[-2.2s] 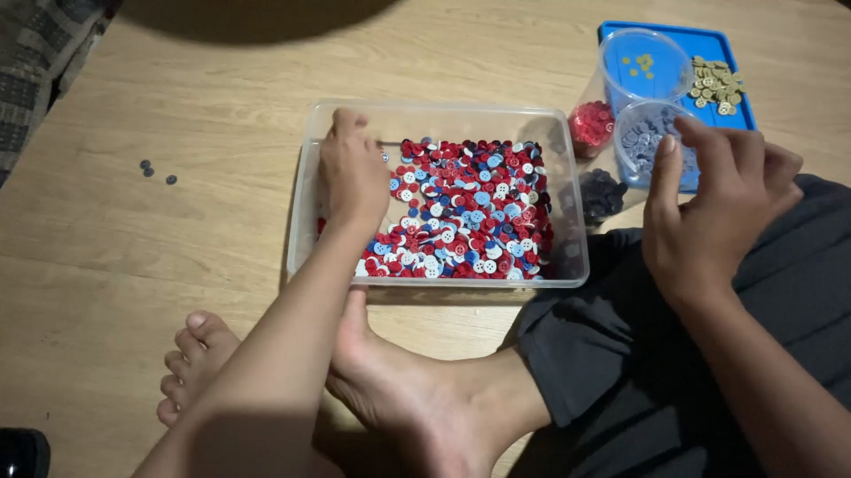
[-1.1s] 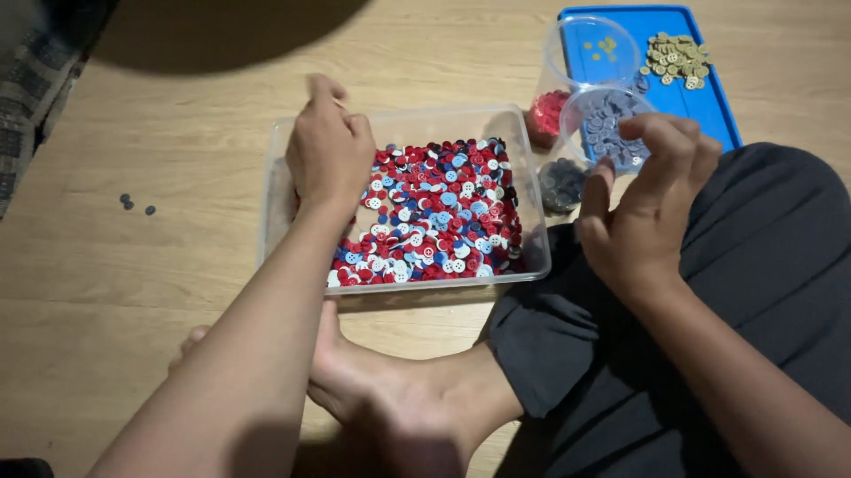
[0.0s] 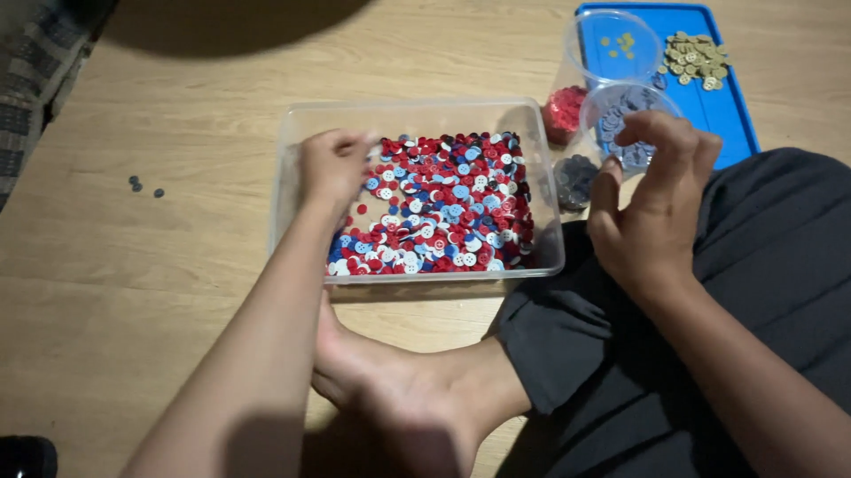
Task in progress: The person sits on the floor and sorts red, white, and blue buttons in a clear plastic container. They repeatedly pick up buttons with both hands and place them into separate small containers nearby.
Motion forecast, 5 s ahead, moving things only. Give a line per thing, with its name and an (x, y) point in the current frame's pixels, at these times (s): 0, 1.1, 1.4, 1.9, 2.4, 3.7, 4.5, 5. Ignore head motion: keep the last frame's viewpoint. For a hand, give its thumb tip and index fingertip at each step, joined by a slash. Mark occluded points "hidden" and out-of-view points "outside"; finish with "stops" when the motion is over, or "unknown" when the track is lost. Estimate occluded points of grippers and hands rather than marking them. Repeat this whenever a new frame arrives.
left hand: (376, 137)/(376, 143) (373, 146)/(396, 143) (501, 250)/(500, 175) (402, 174)/(396, 169) (418, 158)/(410, 168) (432, 199)/(429, 188) (358, 153)/(355, 145) (419, 191)/(420, 189)
right hand: (621, 169)/(624, 129) (590, 187)/(576, 153) (551, 206)/(531, 177) (517, 215)/(501, 201) (497, 203)/(486, 184) (465, 184)/(453, 185) (451, 185)/(461, 201) (609, 89)/(616, 82)

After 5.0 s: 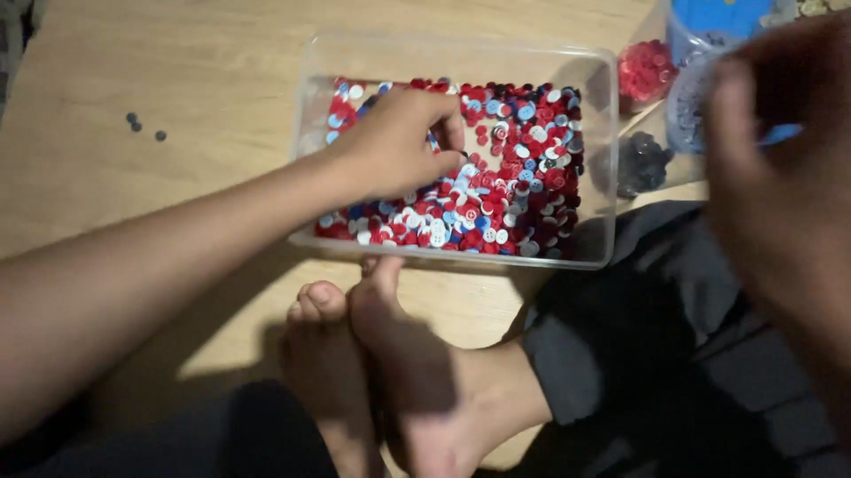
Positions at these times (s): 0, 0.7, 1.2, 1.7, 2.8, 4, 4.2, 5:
left hand: (455, 159)/(457, 158) (453, 167)/(459, 167) (467, 191)/(475, 177) (484, 177)/(486, 137) (477, 178)/(464, 170) (476, 143)/(476, 138) (474, 156)/(450, 164) (480, 140)/(498, 141)
right hand: (724, 68)/(737, 60) (746, 85)/(774, 96) (479, 253)/(495, 266) (495, 182)/(492, 153) (705, 158)/(751, 126) (614, 121)/(608, 104) (782, 106)/(821, 93) (523, 200)/(513, 183)

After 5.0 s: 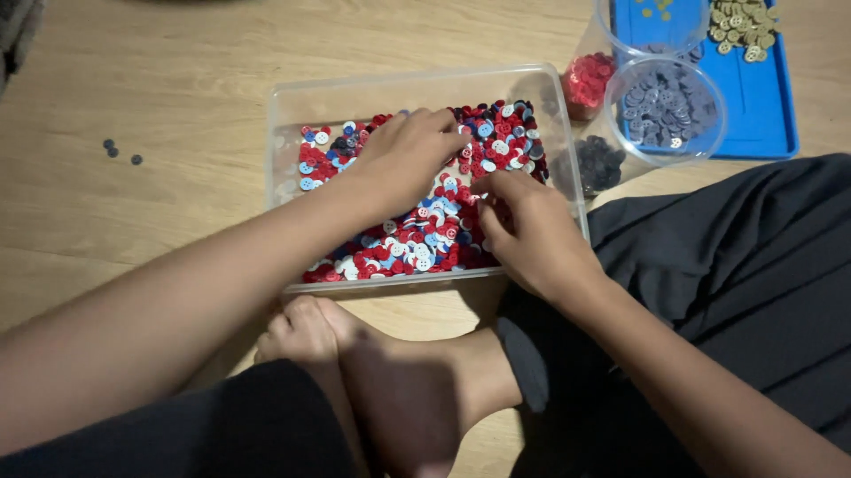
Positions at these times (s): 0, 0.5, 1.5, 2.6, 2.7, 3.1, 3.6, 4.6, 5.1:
left hand: (441, 154)/(459, 154) (466, 163)/(455, 172) (382, 146)/(371, 119) (474, 158)/(477, 162) (472, 159)/(478, 163) (442, 156)/(433, 166) (419, 141)/(468, 118) (432, 175)/(426, 168) (444, 191)/(451, 173)
right hand: (481, 206)/(471, 191) (488, 198)/(477, 172) (614, 106)/(597, 116) (479, 173)/(486, 149) (481, 177)/(493, 166) (652, 117)/(633, 137) (610, 134)/(608, 136) (491, 201)/(487, 179) (546, 161)/(537, 177)

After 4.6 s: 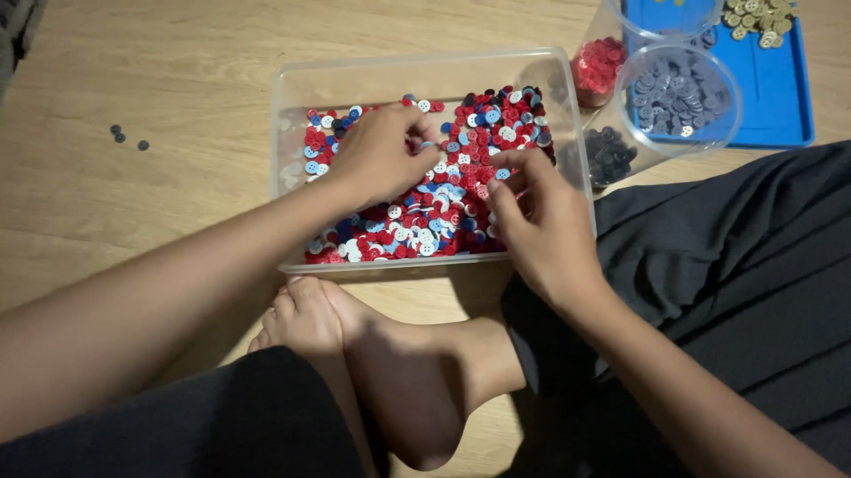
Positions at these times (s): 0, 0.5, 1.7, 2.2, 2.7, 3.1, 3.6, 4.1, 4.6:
left hand: (437, 159)/(431, 152) (449, 174)/(456, 156) (401, 192)/(418, 190) (394, 203)/(410, 199) (392, 204)/(410, 202) (392, 208)/(410, 207) (391, 205)/(407, 199) (393, 179)/(382, 149) (425, 163)/(412, 160)
right hand: (497, 184)/(493, 162) (553, 141)/(544, 158) (518, 156)/(508, 154) (504, 190)/(503, 163) (503, 189)/(506, 163) (496, 196)/(486, 173) (529, 138)/(518, 128) (715, 48)/(739, 31) (503, 212)/(488, 177)

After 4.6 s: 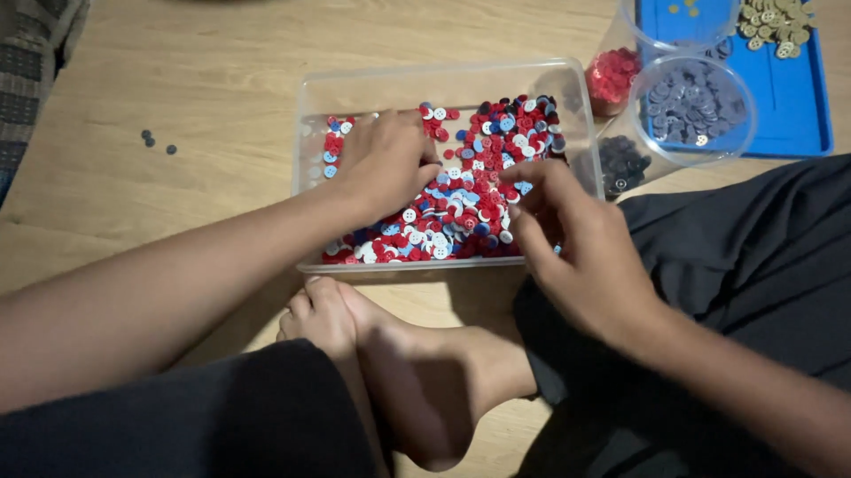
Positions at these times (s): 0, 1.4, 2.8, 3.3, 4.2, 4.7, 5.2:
small dark button: hidden hidden hidden (484, 209) (638, 149) (750, 105) hidden
left hand: (441, 169)/(429, 166) (386, 172)/(389, 146) (343, 198)/(363, 193) (479, 213)/(482, 209) (318, 283)/(304, 280) stops
right hand: (519, 216)/(504, 182) (744, 87)/(738, 109) (503, 220)/(496, 186) (493, 212)/(489, 204) (783, 103)/(716, 122) (730, 107)/(720, 108) (734, 99)/(719, 102)

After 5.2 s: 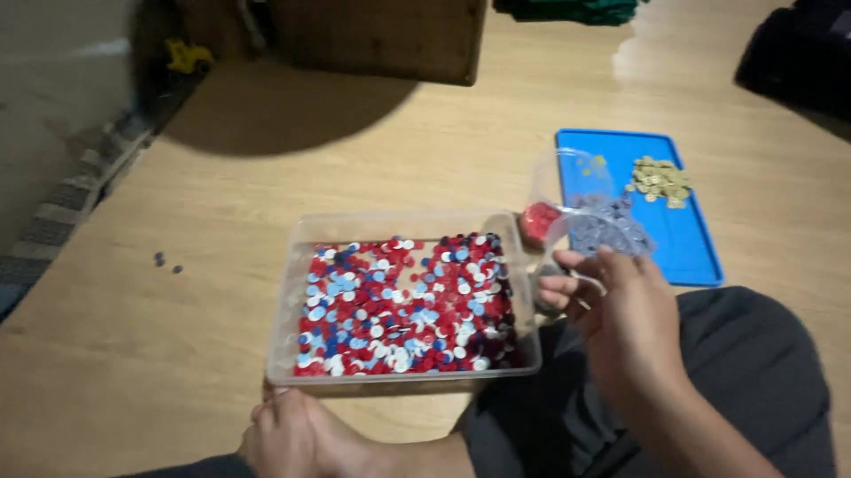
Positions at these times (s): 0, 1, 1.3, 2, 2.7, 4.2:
left hand: (293, 404)/(285, 398) (332, 277)/(321, 284) (325, 284)/(330, 274) (371, 255)/(373, 256) (412, 310)/(425, 300) (310, 267)/(330, 268)
right hand: (601, 253)/(593, 254) (487, 306)/(477, 283) (475, 314)/(464, 291) (454, 301)/(447, 280) (450, 292)/(444, 291) (438, 312)/(432, 306)

